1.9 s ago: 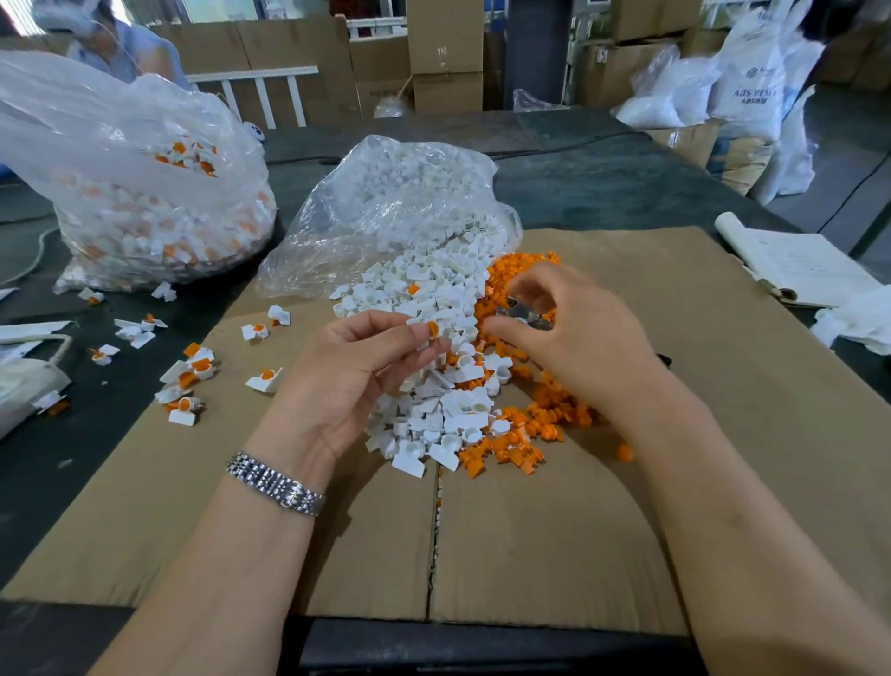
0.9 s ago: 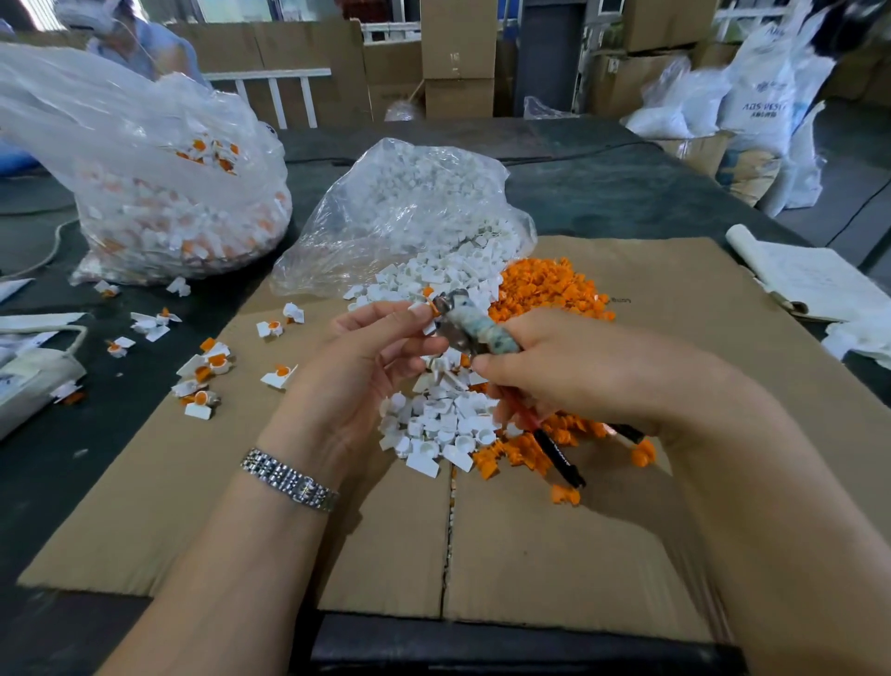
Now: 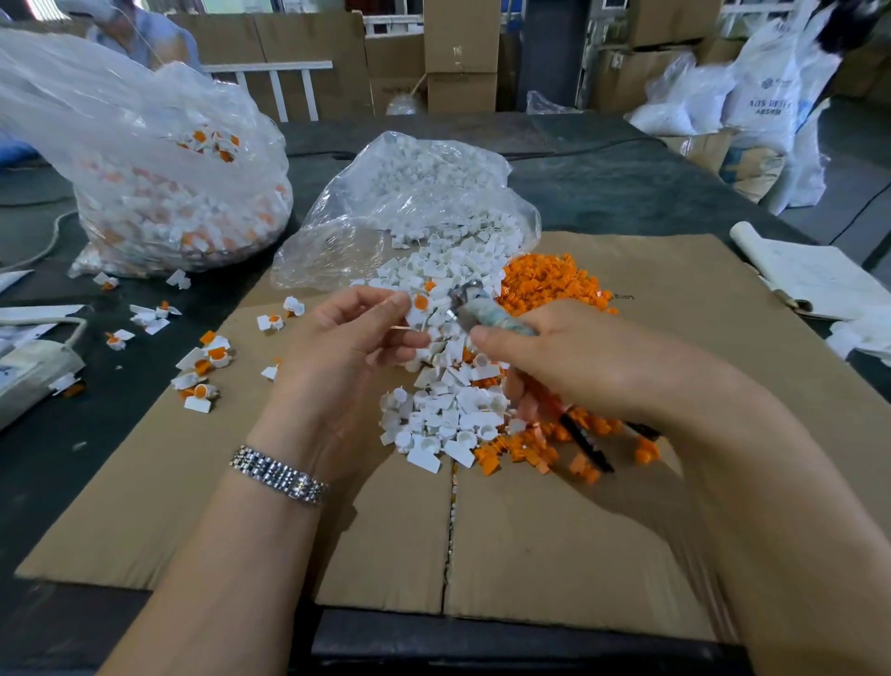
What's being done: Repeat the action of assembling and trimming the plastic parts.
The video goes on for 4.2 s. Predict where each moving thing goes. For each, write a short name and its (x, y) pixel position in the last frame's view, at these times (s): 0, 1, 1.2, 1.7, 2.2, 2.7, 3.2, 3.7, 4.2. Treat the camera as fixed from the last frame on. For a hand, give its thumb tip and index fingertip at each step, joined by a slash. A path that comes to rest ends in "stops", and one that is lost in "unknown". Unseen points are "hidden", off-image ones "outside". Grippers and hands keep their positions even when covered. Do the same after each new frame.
cutting pliers with red and black handles: (504, 323) (561, 330) stops
assembled white and orange plastic part: (419, 307) (294, 380) stops
small white plastic piece: hidden hidden hidden (419, 338) (435, 330) (444, 332) (451, 334) (464, 342) (465, 324)
small orange plastic piece: hidden hidden hidden hidden hidden hidden hidden (499, 336) (474, 330)
left hand: (407, 302)/(407, 304) (415, 351)/(406, 345) (416, 347)/(409, 351) (416, 337)/(416, 333) (434, 337)/(433, 325) (438, 342)/(437, 328) (444, 343)/(450, 330) (455, 356)/(458, 337) (469, 347)/(465, 323)
right hand: (466, 328)/(506, 379) (534, 354)/(541, 348) (541, 381)/(527, 377) (541, 391)/(534, 386) (526, 413)/(514, 399) (509, 408)/(498, 397) (528, 411)/(500, 397) (499, 345)/(502, 332) (483, 325)/(481, 319)

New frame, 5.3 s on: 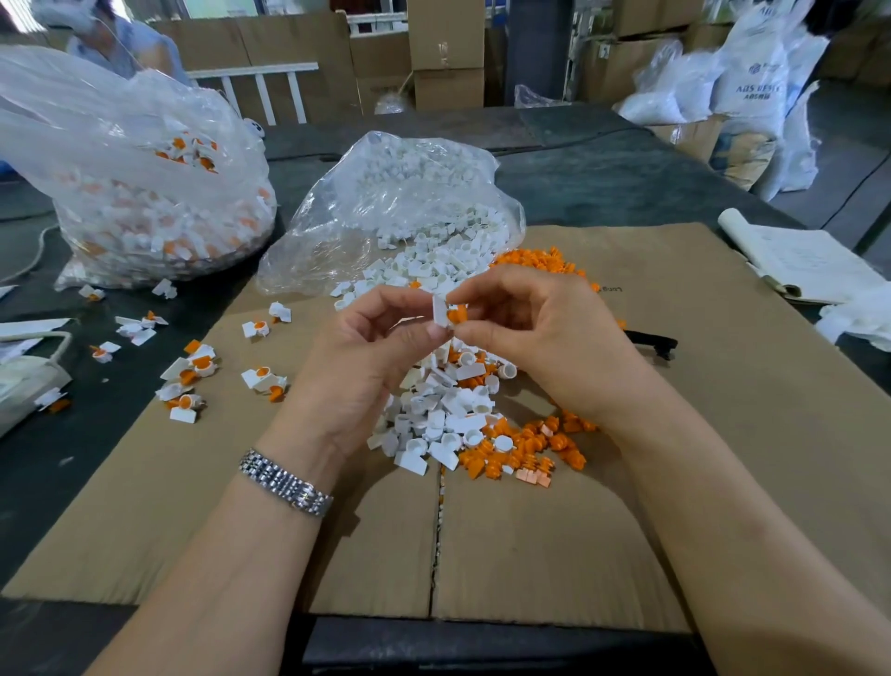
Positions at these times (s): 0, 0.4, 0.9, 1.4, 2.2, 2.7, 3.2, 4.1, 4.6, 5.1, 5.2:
cutting pliers with red and black handles: (638, 339) (638, 339) (638, 339) (638, 339) (542, 331) (552, 296) (469, 323) (492, 302) (558, 319) (605, 394) (605, 394)
small white plastic piece: (440, 311) (437, 318) (437, 315) (436, 319) (429, 323) (413, 308) (407, 302) (388, 314) (325, 349) (266, 381) (266, 381)
small orange plastic piece: (457, 314) (452, 314) (451, 311) (445, 318) (433, 317) (422, 305) (412, 299) (392, 307) (331, 350) (274, 390) (274, 390)
left hand: (441, 336)/(436, 307) (446, 329)/(432, 306) (429, 314)/(439, 309) (434, 322)/(433, 319) (431, 323)/(423, 312) (418, 311)/(410, 305) (413, 308)/(401, 302) (377, 307)/(386, 313) (362, 344)/(360, 338) (370, 343)/(375, 355) (367, 337)/(368, 348)
right hand: (458, 332)/(454, 302) (449, 327)/(446, 300) (458, 320)/(453, 296) (446, 329)/(444, 306) (530, 360)/(565, 325) (546, 321)/(565, 323) (468, 344)/(473, 378) (461, 317)/(508, 358) (532, 334)/(581, 319) (537, 324)/(514, 323) (540, 340)/(507, 342)

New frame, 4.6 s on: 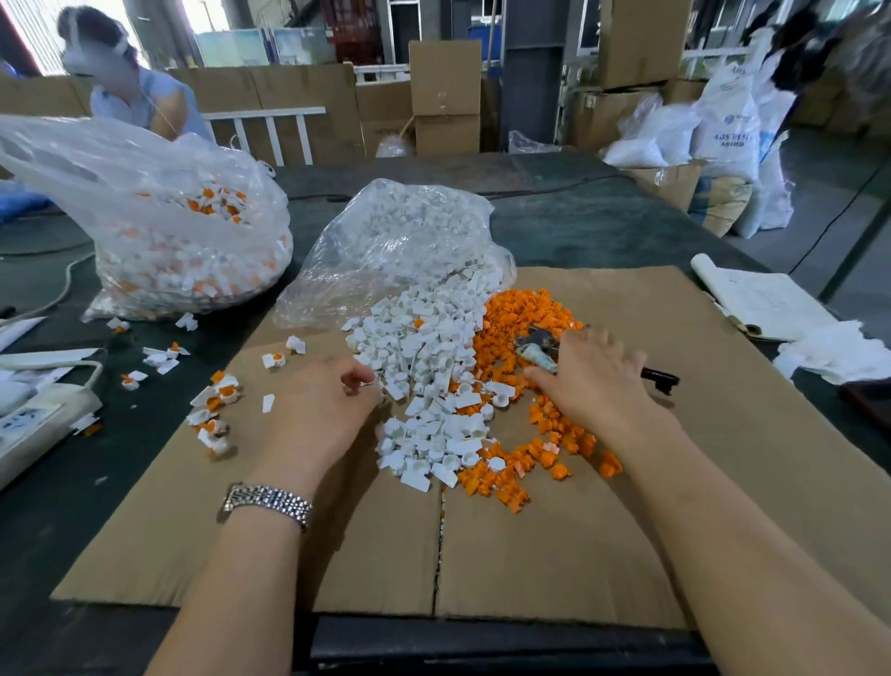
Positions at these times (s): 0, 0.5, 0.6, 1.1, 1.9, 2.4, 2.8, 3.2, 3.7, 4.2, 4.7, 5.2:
cutting pliers with red and black handles: (546, 354) (589, 422) (589, 422) (589, 422) (589, 422) (589, 422) (589, 422) (589, 422) (589, 422) (541, 351) (469, 354) (451, 352)
small white plastic piece: (341, 380) (287, 409) stops
small orange plastic piece: (346, 381) (294, 416) stops
small white plastic piece: hidden hidden hidden (396, 377) (430, 341) (428, 329) (428, 345) (429, 348) (434, 359) (429, 354) (411, 338) (412, 344)
small orange plastic piece: hidden hidden hidden hidden (449, 330) (437, 322) (440, 342) (437, 347) (436, 351) (431, 347) (413, 332) (414, 337)
left hand: (373, 376)/(371, 370) (379, 375)/(383, 386) (377, 370)/(377, 379) (406, 374)/(399, 366) (427, 351)/(440, 333) (428, 337)/(438, 318) (428, 356)/(438, 341) (429, 352)/(435, 343) (435, 362)/(429, 354) (432, 357)/(426, 352) (413, 338)/(407, 338) (417, 346)/(407, 345)
right hand: (522, 368)/(566, 355) (527, 359)/(507, 358) (530, 373)/(501, 375) (522, 360)/(514, 357) (459, 326)/(458, 326) (438, 329)/(448, 329) (446, 350)/(441, 331) (443, 357)/(438, 334) (492, 333)/(496, 311) (530, 368)/(558, 373) (467, 380)/(478, 396) (421, 363)/(466, 397)

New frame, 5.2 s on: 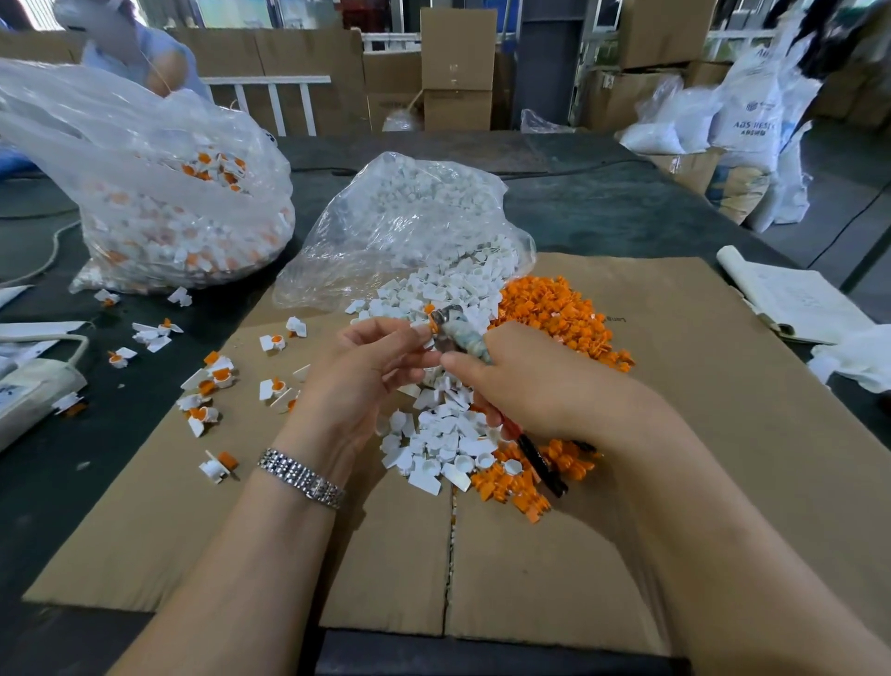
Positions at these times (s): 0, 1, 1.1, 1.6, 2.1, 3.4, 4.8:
cutting pliers with red and black handles: (471, 343) (538, 323) (540, 324) (626, 361) stops
small white plastic piece: (430, 333) hidden hidden (295, 379) stops
small orange plastic piece: (433, 326) hidden hidden (292, 387) stops
small white plastic piece: hidden hidden hidden hidden (407, 372) (441, 346) (445, 338)
left hand: (432, 335)/(422, 334) (331, 330)/(333, 318) (356, 346)/(356, 335) (396, 352)/(382, 354) (408, 361)/(393, 361) (435, 356)/(439, 338) (445, 336)/(453, 319)
right hand: (438, 354)/(486, 394) (518, 342)/(562, 327) (513, 344)/(559, 331) (513, 335)/(557, 313) (522, 381)/(508, 371) (494, 368)/(493, 360) (452, 326)/(459, 323)

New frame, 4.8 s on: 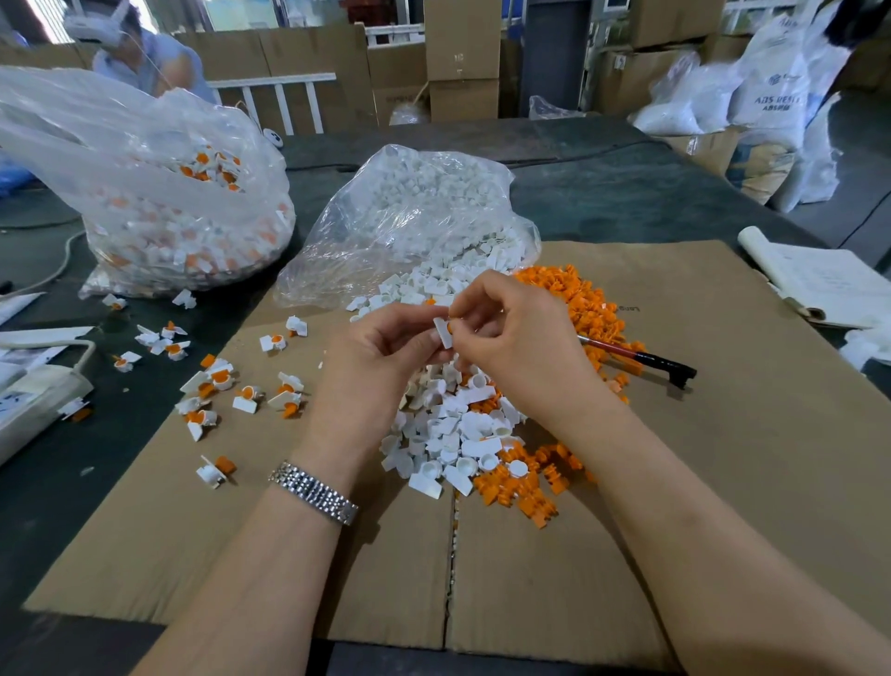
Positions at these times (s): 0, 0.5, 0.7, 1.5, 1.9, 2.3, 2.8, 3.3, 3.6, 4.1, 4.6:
cutting pliers with red and black handles: (610, 348) (610, 348) (610, 348) (610, 348) (542, 326) (522, 307) (450, 328) (440, 343) (454, 342) (531, 288) (538, 319)
small white plastic piece: (443, 333) (428, 327) (428, 324) (426, 332) (424, 330) (420, 327) (405, 311) (406, 325) (414, 326) (359, 333) hidden
small orange plastic piece: (450, 325) (442, 324) (442, 321) (430, 323) (428, 323) (425, 320) (410, 302) (410, 314) (419, 317) (363, 326) hidden
left hand: (442, 332)/(450, 313) (429, 338)/(439, 314) (428, 333)/(439, 313) (426, 331)/(418, 325) (428, 328)/(420, 324) (426, 323)/(421, 322) (410, 310)/(406, 309) (412, 323)/(407, 322) (408, 320)/(413, 324) (351, 315)/(352, 319) (332, 347)/(337, 339)
right hand: (449, 321)/(456, 317) (447, 338)/(439, 311) (447, 335)/(442, 309) (518, 366)/(557, 318) (543, 338)/(579, 342) (517, 333)/(549, 311) (469, 348)/(471, 378) (428, 356)/(472, 385) (435, 353)/(473, 387) (514, 296)/(538, 331) (519, 337)/(565, 318)

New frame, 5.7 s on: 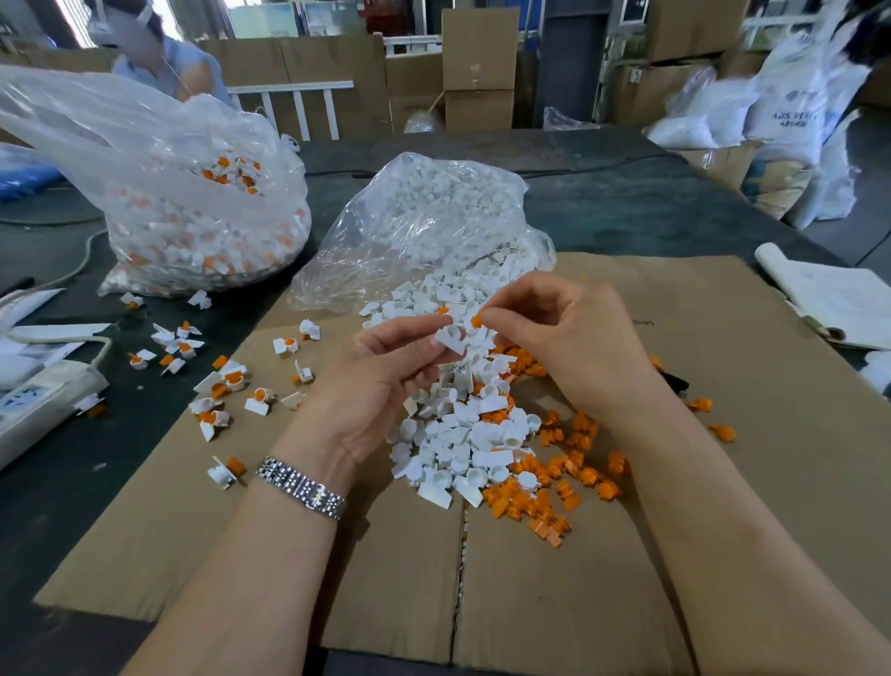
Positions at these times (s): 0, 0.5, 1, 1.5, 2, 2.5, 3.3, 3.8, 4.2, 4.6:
cutting pliers with red and black handles: (671, 381) (671, 381) (671, 381) (671, 381) (671, 381) (552, 349) (506, 354) (485, 353) (509, 372) (557, 317)
small white plastic piece: (451, 339) (455, 344) (446, 340) (451, 346) (452, 346) (445, 340) (438, 323) (434, 332) (412, 322) hidden
small orange plastic piece: (476, 321) (461, 336) (458, 335) (458, 341) (459, 342) (451, 335) (442, 316) (437, 325) (416, 312) hidden
left hand: (441, 347)/(454, 326) (451, 345)/(462, 324) (446, 344)/(460, 328) (449, 346)/(445, 341) (453, 351)/(449, 344) (448, 342)/(441, 335) (442, 326)/(430, 322) (436, 335)/(427, 335) (401, 318)/(404, 320) (337, 328)/(342, 311)
right hand: (485, 313)/(486, 310) (464, 327)/(469, 331) (463, 345)/(457, 322) (455, 354)/(456, 321) (459, 354)/(457, 325) (543, 371)/(582, 351) (474, 362)/(495, 401) (446, 362)/(495, 398) (482, 318)/(487, 385) (527, 323)/(564, 331)

